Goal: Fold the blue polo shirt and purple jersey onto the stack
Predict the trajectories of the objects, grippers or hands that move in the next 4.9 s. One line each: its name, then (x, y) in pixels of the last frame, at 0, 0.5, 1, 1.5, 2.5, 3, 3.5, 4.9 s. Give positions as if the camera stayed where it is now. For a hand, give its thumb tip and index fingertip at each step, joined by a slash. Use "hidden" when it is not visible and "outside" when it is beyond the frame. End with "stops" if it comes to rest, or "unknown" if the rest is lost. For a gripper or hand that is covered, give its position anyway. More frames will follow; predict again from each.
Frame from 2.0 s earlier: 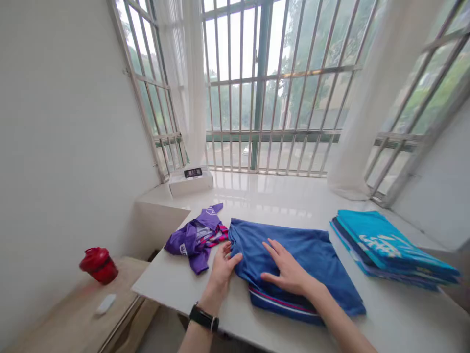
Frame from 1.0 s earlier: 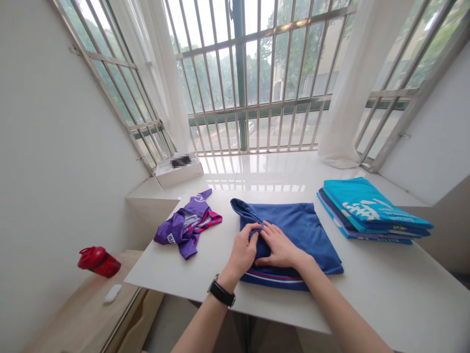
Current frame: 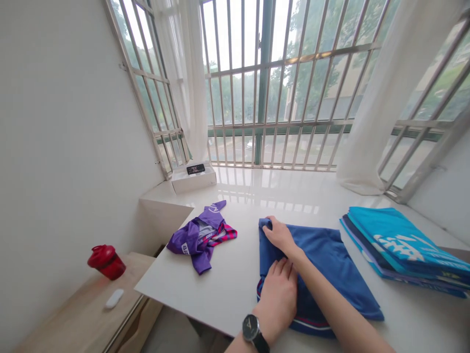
left hand: (298, 290)/(299, 264) (298, 290)/(298, 265) (304, 294)/(301, 269) (284, 281)/(288, 278) (278, 279)/(282, 273) (275, 267)/(281, 265) (281, 281)/(284, 273) (274, 274)/(282, 275)
right hand: (266, 227)/(264, 220) (279, 222)/(278, 218) stops

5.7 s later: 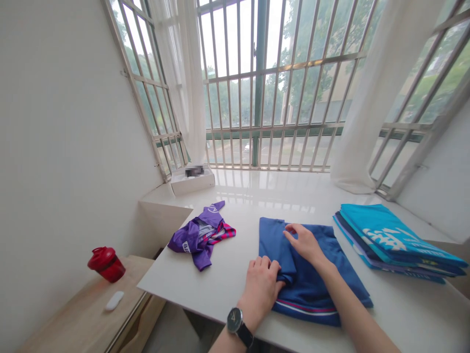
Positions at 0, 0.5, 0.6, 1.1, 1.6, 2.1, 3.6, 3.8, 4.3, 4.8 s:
blue polo shirt: (308, 269) (290, 262) (287, 261) (274, 278) (282, 294) (279, 277) (275, 267) (276, 266) stops
left hand: (284, 283)/(279, 270) (257, 264)/(259, 257) (250, 256)/(255, 249) outside/(286, 314) (248, 331)/(271, 325) (255, 275)/(253, 279) (229, 251)/(233, 252) (235, 258)/(237, 257) (248, 260)/(248, 267) (252, 257)/(251, 262)
right hand: (287, 231)/(286, 230) (315, 268)/(312, 266) (312, 276)/(309, 274) (301, 325)/(286, 309) outside/(316, 330) (325, 300)/(325, 309) (308, 278)/(306, 277) stops

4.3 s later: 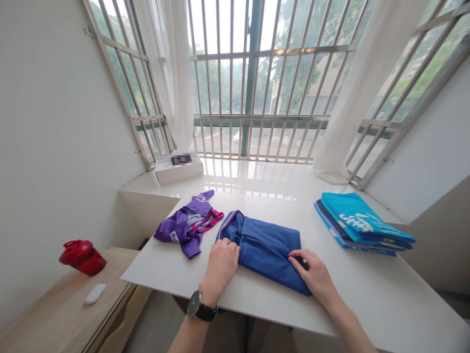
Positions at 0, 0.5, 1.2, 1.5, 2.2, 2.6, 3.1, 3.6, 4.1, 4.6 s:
blue polo shirt: (266, 250) (266, 250) (266, 250) (267, 249) (262, 250) (255, 253) (257, 247) (258, 248) stops
left hand: (237, 247)/(237, 252) (241, 243)/(241, 248) (242, 241)/(240, 246) (243, 237)/(240, 237) (275, 269)/(266, 251) (261, 258)/(254, 240) (250, 253)/(258, 237) (233, 259)/(228, 258) (244, 270)/(238, 259) (248, 280)/(243, 265)
right hand: (290, 257)/(290, 258) (290, 257)/(290, 258) (290, 257)/(290, 257) (290, 259)/(290, 259) (288, 253)/(287, 250) (262, 287)/(263, 287) (268, 229)/(269, 229) (269, 232)/(272, 231) (271, 230)/(275, 233) (273, 230)/(276, 238)

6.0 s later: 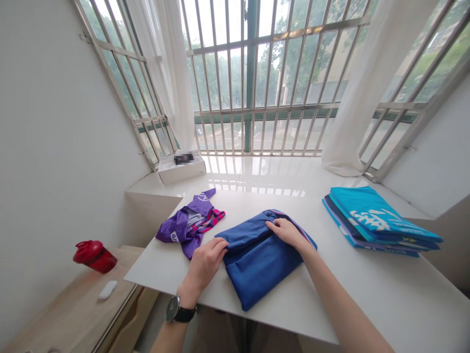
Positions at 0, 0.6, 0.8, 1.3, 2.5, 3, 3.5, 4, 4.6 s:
blue polo shirt: (261, 254) (260, 256) (262, 257) (263, 254) (260, 249) (278, 265) (274, 288) (276, 292) (273, 272)
left hand: (224, 250)/(229, 246) (228, 262)/(234, 261) (236, 260)/(239, 261) (256, 262)/(258, 242) (276, 239)/(278, 230) (286, 257)/(293, 259) outside/(271, 309) (239, 319)/(256, 323) (251, 284)/(254, 280)
right hand: (266, 222)/(275, 234) (269, 227)/(277, 233) (268, 229)/(275, 232) (293, 218)/(291, 220) (286, 225)/(284, 229) (308, 258)/(306, 259) (327, 308)/(308, 296) (332, 348)/(300, 317) (302, 289)/(294, 290)

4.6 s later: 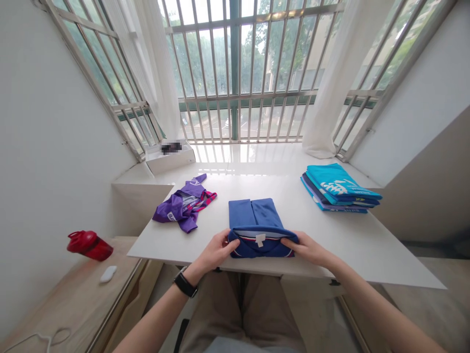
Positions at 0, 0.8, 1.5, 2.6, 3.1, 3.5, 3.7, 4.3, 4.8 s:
blue polo shirt: (259, 230) (256, 228) (251, 222) (250, 220) (251, 224) (250, 222) (250, 219) (256, 246) (256, 248)
left hand: (242, 239)/(244, 238) (240, 241)/(253, 233) (256, 252)/(257, 227) (263, 231)/(259, 216) (267, 234)/(258, 220) (261, 230)/(259, 218) (256, 228)/(256, 216) (234, 272)/(250, 262) (229, 268)/(243, 253)
right hand: (281, 239)/(276, 243) (273, 226)/(277, 222) (267, 228)/(264, 214) (277, 220)/(281, 219) (271, 219)/(277, 227) (271, 218)/(274, 216) (273, 217)/(277, 212) (287, 273)/(282, 255) (293, 269)/(280, 263)

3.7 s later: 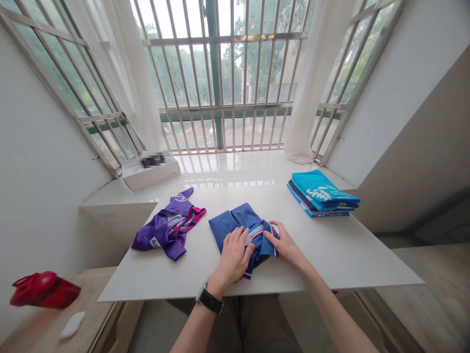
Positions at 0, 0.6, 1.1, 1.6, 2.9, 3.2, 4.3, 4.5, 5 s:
blue polo shirt: (243, 237) (252, 269) (253, 273) (246, 247) (254, 243) (255, 242) (260, 260) (257, 261) (254, 246)
left hand: (250, 247)/(249, 233) (231, 305)/(247, 290) (225, 301)/(240, 281) (230, 237)/(231, 236) (224, 268)/(243, 247) (236, 245)/(227, 230) (252, 272)/(227, 247) (243, 262)/(226, 247) (248, 251)/(238, 235)
right hand: (266, 233)/(269, 226) (287, 297)/(280, 276) (293, 292)/(280, 287) (261, 239)/(259, 232) (283, 269)/(272, 253) (278, 249)/(280, 237) (289, 251)/(283, 239) (288, 257)/(274, 252) (272, 244)/(265, 241)

